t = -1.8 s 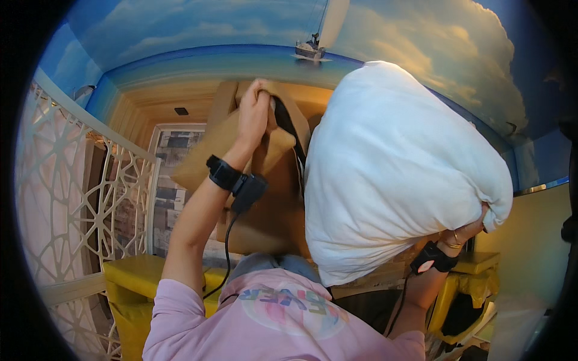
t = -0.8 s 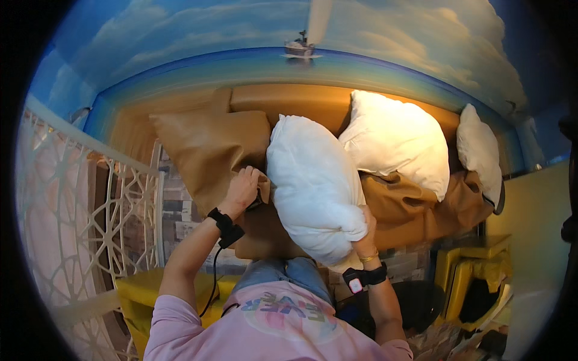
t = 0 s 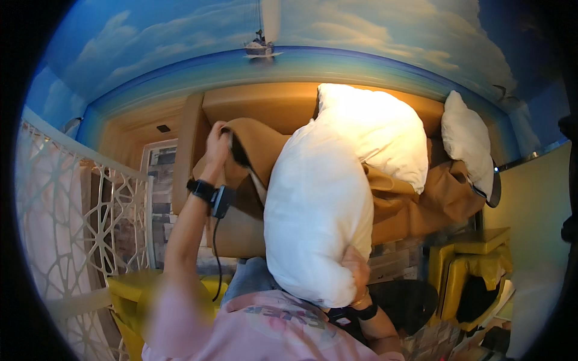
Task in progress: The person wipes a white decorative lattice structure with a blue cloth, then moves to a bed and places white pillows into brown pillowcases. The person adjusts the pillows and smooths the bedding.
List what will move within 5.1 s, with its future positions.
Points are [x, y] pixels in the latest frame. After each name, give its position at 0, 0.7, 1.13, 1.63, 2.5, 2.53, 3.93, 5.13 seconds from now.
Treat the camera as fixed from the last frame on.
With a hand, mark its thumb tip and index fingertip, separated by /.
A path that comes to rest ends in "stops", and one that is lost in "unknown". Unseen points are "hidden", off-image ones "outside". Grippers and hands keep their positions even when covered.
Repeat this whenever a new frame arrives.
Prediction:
white pillow: [318, 212] [268, 230] [269, 238] [278, 248] [280, 244] [278, 244] [288, 226] [285, 218]
brown leather pillowcase: [253, 158] [232, 168] [243, 165] [254, 171] [273, 163] [274, 162] [277, 146] [259, 157]
left hand: [228, 131]/[229, 127] [202, 196]/[206, 178] [240, 204]/[248, 188] [235, 175]/[237, 169] [276, 203]/[276, 198] [275, 208]/[275, 203] [267, 163]/[266, 155] [223, 196]/[218, 196]
right hand: [325, 269]/[334, 263] [257, 214]/[255, 200] [267, 196]/[276, 183] [289, 235]/[295, 228] [280, 209]/[283, 200] [282, 204]/[285, 197] [292, 213]/[305, 201] [301, 162]/[305, 163]

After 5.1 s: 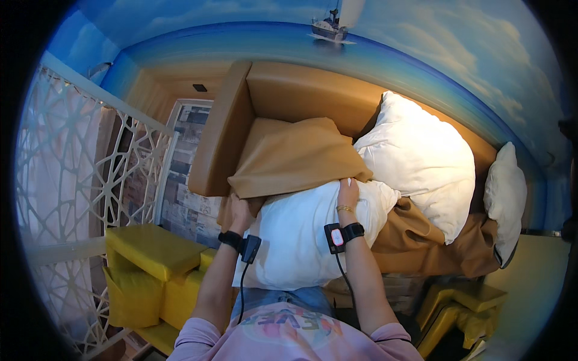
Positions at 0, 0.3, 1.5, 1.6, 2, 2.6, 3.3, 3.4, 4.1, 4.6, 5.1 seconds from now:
white pillow: [307, 230] [298, 233] [330, 220] [323, 221] [315, 224] [289, 214] [293, 207] [297, 207] [306, 202] stops
brown leather pillowcase: [298, 158] [293, 155] [273, 160] [274, 161] [266, 161] [237, 181] [225, 178] [223, 178] [236, 174] [242, 168] [247, 167]
left hand: [246, 190]/[242, 187] [242, 195]/[237, 190] [261, 209]/[252, 201] [271, 212]/[257, 202] [242, 209]/[240, 193] [246, 233]/[244, 230] [238, 218]/[235, 215] [235, 219]/[233, 215] [250, 221]/[241, 213] [263, 203]/[257, 204] [263, 217]/[258, 217]
right hand: [343, 175]/[346, 176] [299, 210]/[304, 199] [352, 234]/[349, 226] [341, 232]/[337, 224] [348, 226]/[345, 220] [276, 211]/[272, 198] [269, 225]/[259, 213] [267, 218]/[260, 204] [263, 237]/[261, 216] [284, 237]/[276, 215] [264, 224]/[263, 213]

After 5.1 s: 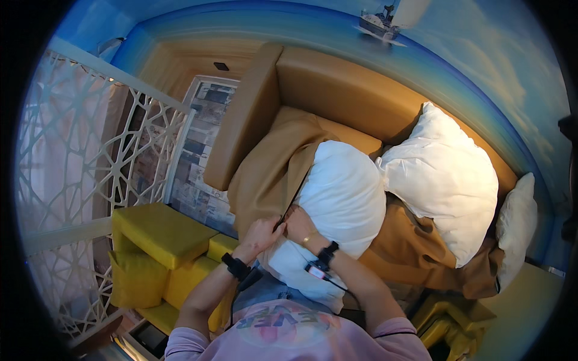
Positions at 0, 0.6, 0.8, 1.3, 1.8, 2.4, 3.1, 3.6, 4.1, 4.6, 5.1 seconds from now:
white pillow: [330, 215] [319, 230] [323, 244] [325, 253] [317, 265] [303, 260] [284, 240] [279, 245] [284, 225] [279, 223] [303, 228]
brown leather pillowcase: [273, 171] [282, 158] [298, 164] [311, 190] [313, 195] [352, 198] [324, 179] [324, 178] [320, 165] [327, 161] [328, 161]
left hand: [284, 226]/[279, 224] [304, 181]/[297, 174] [315, 192]/[310, 189] [317, 245]/[319, 237] [273, 264]/[273, 253] [263, 239]/[277, 238] [270, 205]/[276, 201] [286, 214]/[291, 206] [263, 166]/[264, 158] [272, 163]/[277, 164] [288, 166]/[286, 165]
right hand: [283, 228]/[283, 217] [336, 182]/[347, 166] [329, 215]/[339, 199] [336, 203]/[334, 202] [362, 212]/[361, 217] [399, 244]/[399, 238] [340, 236]/[353, 236] [280, 224]/[292, 210] [306, 226]/[307, 213] [297, 230]/[303, 213] [277, 197]/[298, 191]

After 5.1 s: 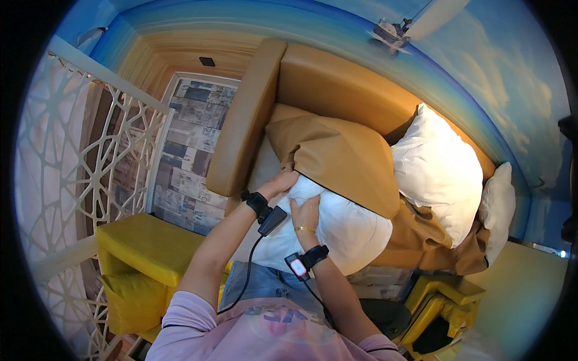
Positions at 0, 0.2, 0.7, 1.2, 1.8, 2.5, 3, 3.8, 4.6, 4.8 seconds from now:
white pillow: [323, 227] [323, 226] [316, 240] [305, 250] [322, 238] [323, 235] [311, 235] [340, 212] [342, 212] [324, 227]
brown leather pillowcase: [339, 161] [337, 161] [335, 163] [329, 172] [348, 167] [354, 160] [335, 164] [345, 148] [263, 129] [270, 135]
left hand: [302, 167]/[294, 165] [299, 164]/[291, 161] [297, 206]/[287, 206] [285, 222]/[276, 218] [308, 201]/[317, 191] [321, 187]/[326, 182] [308, 215]/[307, 205] [327, 170]/[325, 165] [282, 214]/[285, 209] [269, 210]/[267, 207]
right hand: [294, 200]/[314, 192] [307, 202]/[318, 194] [336, 209]/[343, 199] [302, 207]/[306, 194] [376, 227]/[391, 224] [333, 213]/[330, 205] [327, 203]/[331, 196] [371, 226]/[361, 215] [333, 260]/[337, 245] [311, 272]/[314, 255]

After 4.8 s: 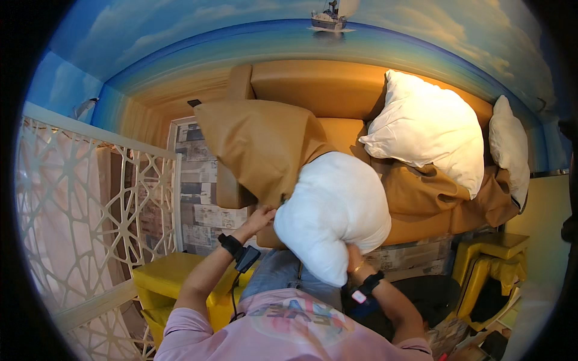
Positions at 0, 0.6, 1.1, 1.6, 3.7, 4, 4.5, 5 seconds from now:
white pillow: [332, 212] [327, 222] [325, 225] [335, 229] [346, 235] [347, 238] [317, 238] [345, 234]
brown leather pillowcase: [260, 144] [263, 142] [265, 150] [262, 171] [338, 155] [341, 151] [330, 148] [327, 154]
left hand: [276, 209]/[276, 209] [281, 185]/[280, 176] [282, 202]/[278, 201] [293, 244]/[284, 242] [334, 207]/[333, 203] [337, 198]/[339, 185] [313, 216]/[320, 209] [328, 206]/[333, 197]
right hand: [331, 259]/[331, 242] [324, 271]/[319, 264] [296, 233]/[303, 205] [299, 237]/[299, 228] [372, 194]/[369, 194] [358, 205]/[350, 201] [309, 198]/[308, 194] [352, 213]/[366, 199]

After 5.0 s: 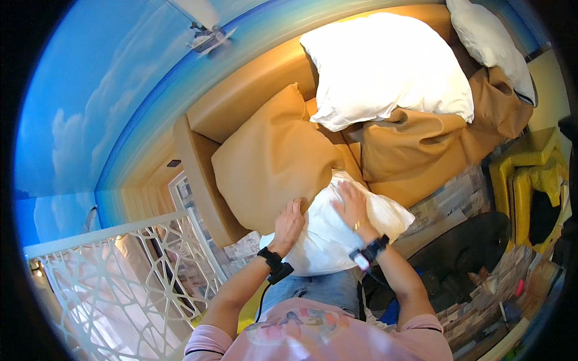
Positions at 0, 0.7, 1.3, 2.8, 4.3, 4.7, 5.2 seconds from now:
white pillow: [332, 230] [334, 226] [322, 199] [309, 242] [319, 254] [320, 259] [365, 214]
brown leather pillowcase: [273, 162] [278, 163] [256, 155] [234, 185] [256, 185] [261, 197] [262, 151]
left hand: [301, 211]/[300, 200] [307, 217]/[307, 210] [275, 190]/[274, 183] [282, 194]/[276, 187] [322, 195]/[318, 195] [328, 226]/[322, 225] [292, 243]/[285, 242]
right hand: [330, 205]/[340, 184] [336, 222]/[345, 198] [355, 189]/[356, 178] [331, 214]/[329, 191] [342, 193]/[344, 194] [309, 228]/[309, 219] [293, 236]/[294, 219]

